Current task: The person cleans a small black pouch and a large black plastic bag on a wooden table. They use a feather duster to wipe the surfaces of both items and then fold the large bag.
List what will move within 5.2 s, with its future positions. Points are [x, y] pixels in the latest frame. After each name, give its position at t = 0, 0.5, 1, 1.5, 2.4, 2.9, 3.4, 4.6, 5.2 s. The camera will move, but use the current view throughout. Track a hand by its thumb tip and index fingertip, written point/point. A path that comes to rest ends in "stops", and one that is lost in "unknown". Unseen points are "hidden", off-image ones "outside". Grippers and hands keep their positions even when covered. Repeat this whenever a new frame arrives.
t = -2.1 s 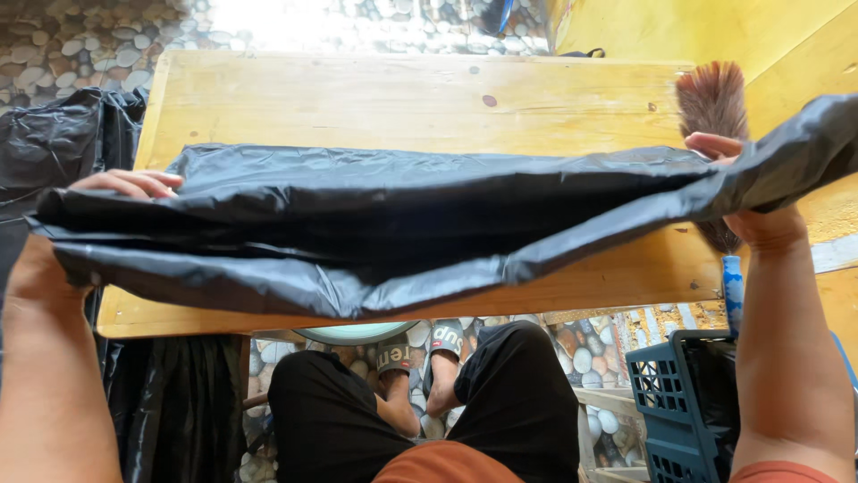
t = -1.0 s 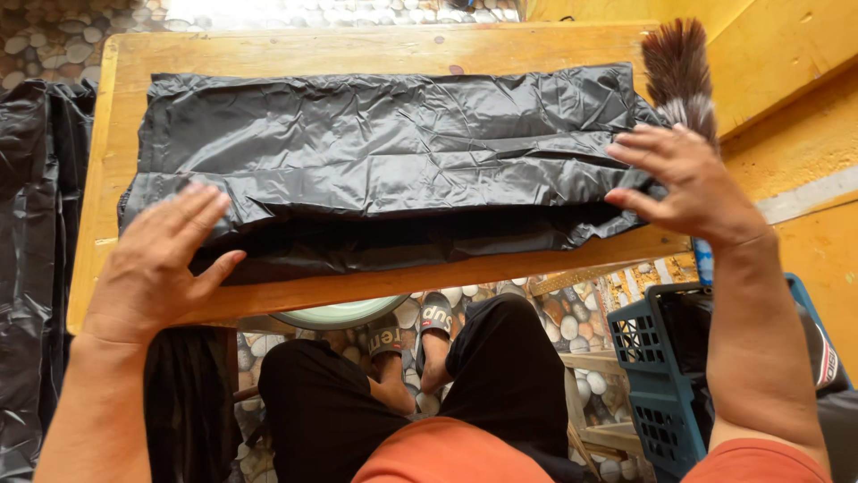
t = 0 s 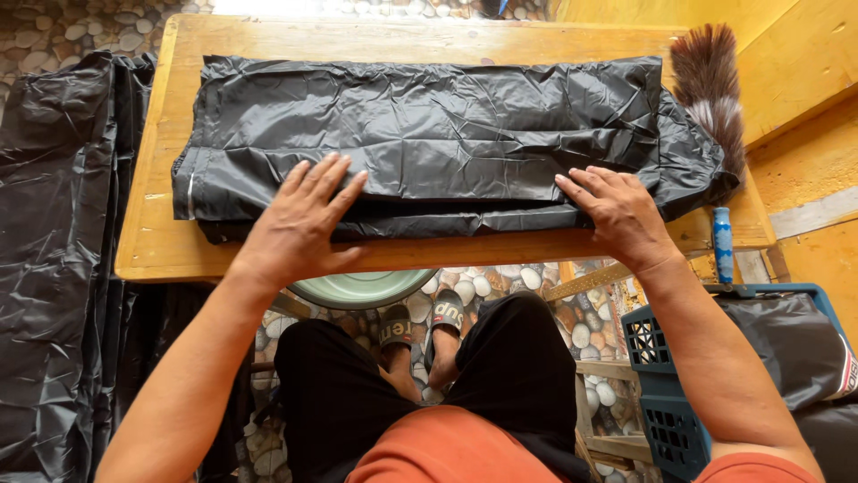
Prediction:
large black plastic bag: [442, 145] [447, 139] [438, 142] [445, 160] [456, 159] [459, 151] [454, 148] [453, 147] [467, 154]
left hand: [361, 252]/[366, 174] [389, 216]/[409, 155] [377, 179]/[396, 172] [380, 168]/[368, 179] [299, 147]/[292, 158] [303, 142]/[284, 135] [297, 116]/[277, 116] [263, 98]/[247, 118] [514, 134]/[483, 93]
right hand: [597, 211]/[559, 176] [625, 191]/[577, 161] [644, 206]/[569, 175] [618, 167]/[616, 151] [618, 133]/[624, 136] [603, 125]/[623, 108] [602, 129]/[613, 104] [592, 138]/[614, 124] [592, 140]/[614, 130]

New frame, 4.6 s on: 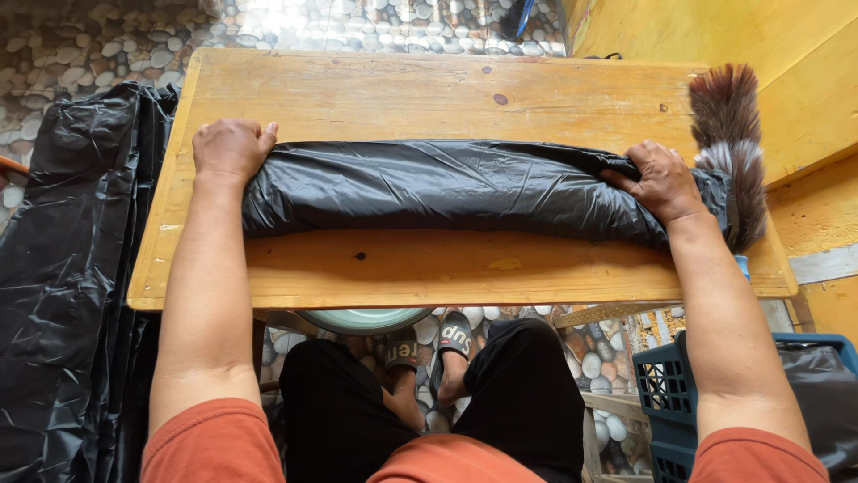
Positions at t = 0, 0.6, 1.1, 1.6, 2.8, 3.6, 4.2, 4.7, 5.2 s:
large black plastic bag: [463, 182] [475, 192] [480, 193] [469, 189] [483, 192] [473, 205] [473, 203] [478, 201] [466, 202]
left hand: [278, 130]/[261, 148] [522, 181]/[493, 136] [508, 186]/[488, 148] [507, 187]/[487, 154] [488, 177]/[480, 150] [364, 183]/[335, 154] [291, 175]/[263, 151] [274, 191]/[217, 180] [246, 204]/[209, 215]
right hand: [604, 177]/[627, 164] [603, 180]/[626, 171] [604, 177]/[626, 165] [504, 201]/[511, 164] [496, 188]/[493, 162] [430, 181]/[432, 148] [357, 207]/[355, 176] [289, 203]/[272, 168] [282, 215]/[272, 186]

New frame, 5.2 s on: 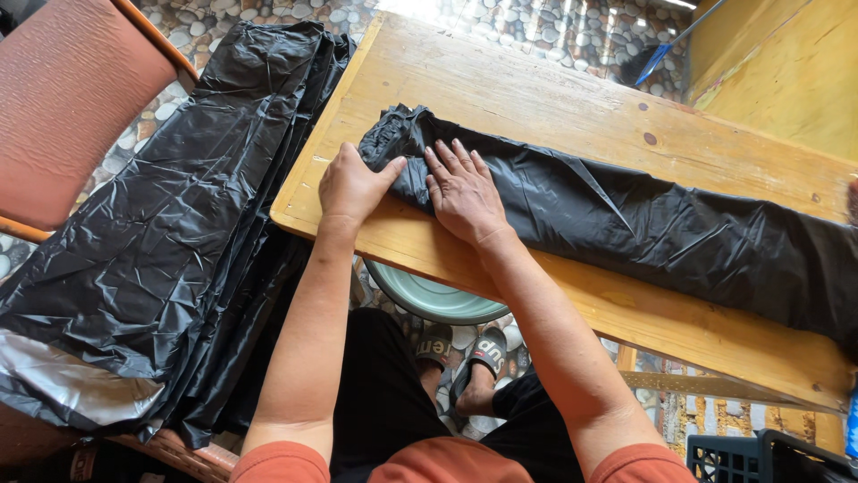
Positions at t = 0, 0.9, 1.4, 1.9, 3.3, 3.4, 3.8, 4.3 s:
large black plastic bag: [610, 221] [649, 232] [654, 233] [654, 232] [676, 239] [678, 237] [688, 240] [694, 245]
left hand: [403, 159]/[361, 158] [433, 173]/[442, 141] [452, 183]/[465, 172] [448, 200]/[464, 165] [468, 184]/[439, 150] [462, 185]/[436, 152] [478, 191]/[454, 141] [499, 208]/[486, 147]
right hand: [428, 179]/[424, 150] [457, 152]/[453, 127] [483, 139]/[490, 114] [450, 166]/[457, 138] [486, 176]/[474, 154] [491, 173]/[480, 149] [498, 162]/[503, 158] [505, 163]/[503, 160]

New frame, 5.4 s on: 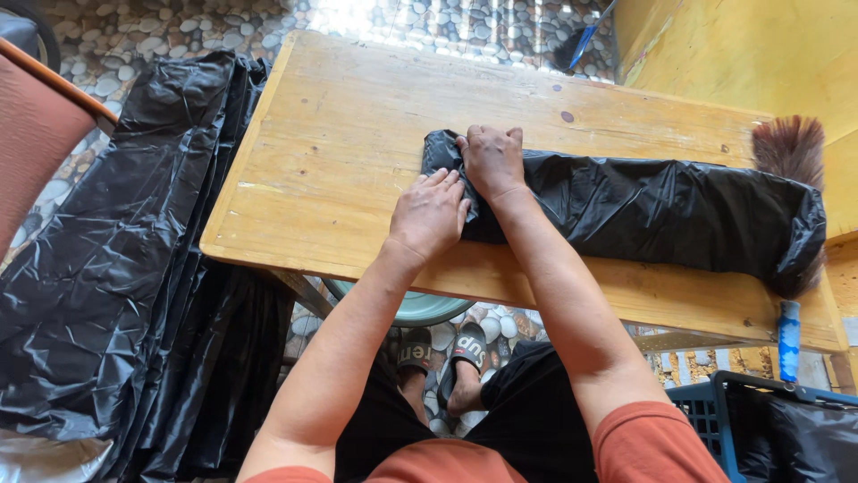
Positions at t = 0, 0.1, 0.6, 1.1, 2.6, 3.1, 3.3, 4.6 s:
large black plastic bag: [623, 208] [623, 204] [627, 207] [616, 201] [564, 204] [586, 206] [581, 203] [593, 207]
left hand: [471, 200]/[464, 180] [471, 204]/[463, 181] [458, 166]/[465, 149] [478, 175]/[467, 153] [443, 177]/[433, 150] [438, 176]/[437, 151] [438, 171]/[438, 151] [456, 191]/[402, 163]
right hand: [457, 140]/[472, 143] [466, 148]/[472, 143] [463, 201]/[465, 165] [494, 189]/[500, 157] [629, 194]/[647, 180] [436, 197]/[436, 168] [439, 196]/[440, 164] [453, 192]/[443, 167]

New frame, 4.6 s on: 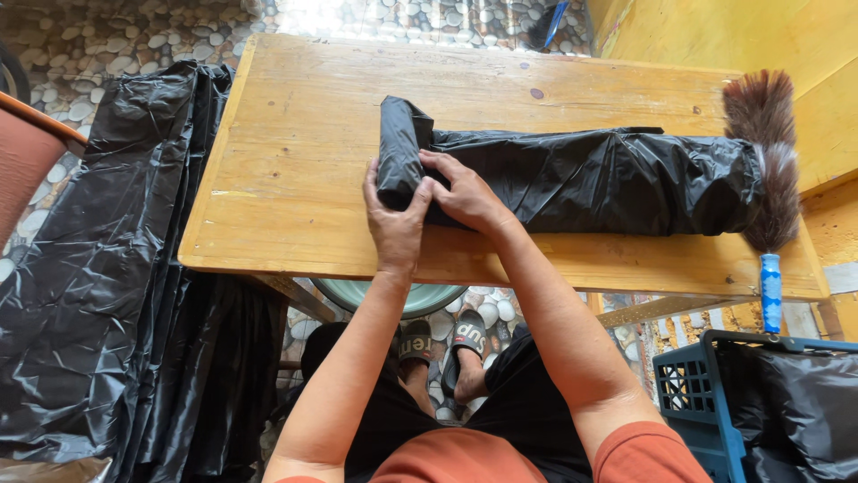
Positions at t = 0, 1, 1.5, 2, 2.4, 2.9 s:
large black plastic bag: [566, 181] [593, 178] [593, 180] [598, 180] [587, 183] [580, 182]
left hand: [427, 179]/[372, 156] [466, 203]/[476, 172] [470, 150]/[466, 128] [492, 150]/[471, 135] [500, 157]/[482, 135] [529, 183]/[496, 138]
right hand: [427, 181]/[414, 156] [465, 132]/[461, 113] [462, 145]/[463, 138] [499, 160]/[506, 144] [540, 165]/[560, 146] [568, 159]/[573, 143]

